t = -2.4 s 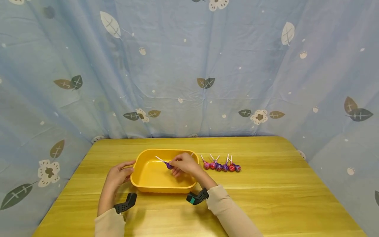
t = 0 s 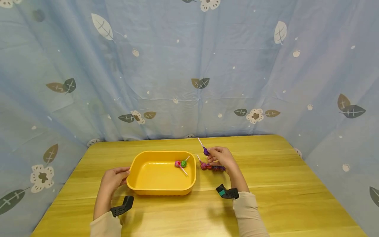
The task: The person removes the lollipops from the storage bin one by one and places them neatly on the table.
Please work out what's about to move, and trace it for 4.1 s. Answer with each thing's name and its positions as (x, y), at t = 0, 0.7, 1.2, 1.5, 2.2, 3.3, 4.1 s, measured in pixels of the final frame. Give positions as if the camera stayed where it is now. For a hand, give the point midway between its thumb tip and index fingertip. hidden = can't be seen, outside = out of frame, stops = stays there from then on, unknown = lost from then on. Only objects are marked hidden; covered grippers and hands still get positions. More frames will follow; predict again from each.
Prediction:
purple lollipop: (206, 151) (219, 150) (227, 150) (233, 153) (239, 162) (240, 166) (240, 167)
right hand: (205, 151) (219, 149) (227, 148) (233, 152) (239, 163) (241, 165) (236, 155)

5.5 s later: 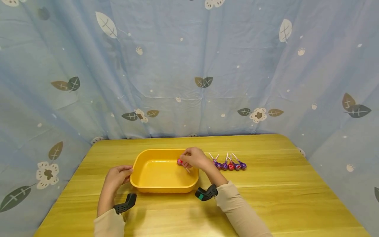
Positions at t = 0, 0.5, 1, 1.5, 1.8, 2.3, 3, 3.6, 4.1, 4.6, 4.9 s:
pink lollipop: (180, 162) hidden hidden hidden (179, 168) (180, 167) (190, 163) (196, 164) (204, 163) (211, 160) (217, 160)
right hand: (178, 158) (176, 164) (178, 165) (174, 167) (174, 167) (174, 164) (185, 159) (194, 160) (202, 160) (209, 158) (216, 157)

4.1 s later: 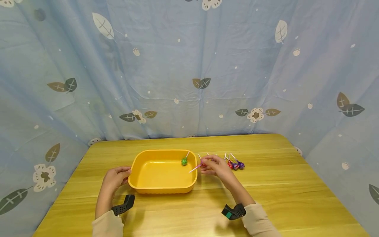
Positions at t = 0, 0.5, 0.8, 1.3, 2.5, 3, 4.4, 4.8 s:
pink lollipop: (203, 163) (210, 160) (215, 160) (230, 159) (246, 162) stops
right hand: (201, 160) (208, 158) (214, 157) (230, 156) (247, 159) (246, 161) (242, 158) (216, 158)

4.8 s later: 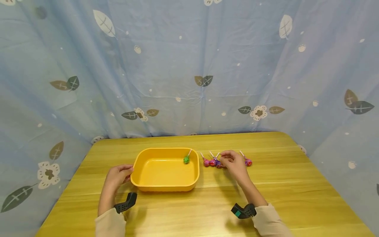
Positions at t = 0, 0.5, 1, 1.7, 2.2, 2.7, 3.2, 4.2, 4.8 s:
green lollipop: (187, 160) (187, 160) (185, 159) (180, 165) (177, 167) (177, 169) (180, 171) (195, 168) (207, 168)
right hand: (218, 156) (193, 155) (184, 162) (178, 163) (174, 167) (174, 170) (177, 171) (192, 168) (206, 168)

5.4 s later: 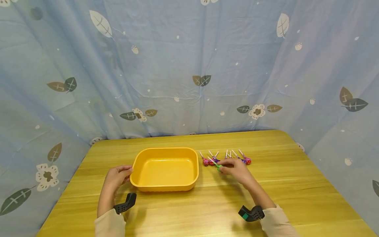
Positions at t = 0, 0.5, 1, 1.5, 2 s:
green lollipop: (219, 167) (231, 165) (245, 161) (251, 158) hidden
right hand: (217, 166) (229, 163) (243, 159) (250, 158) unknown

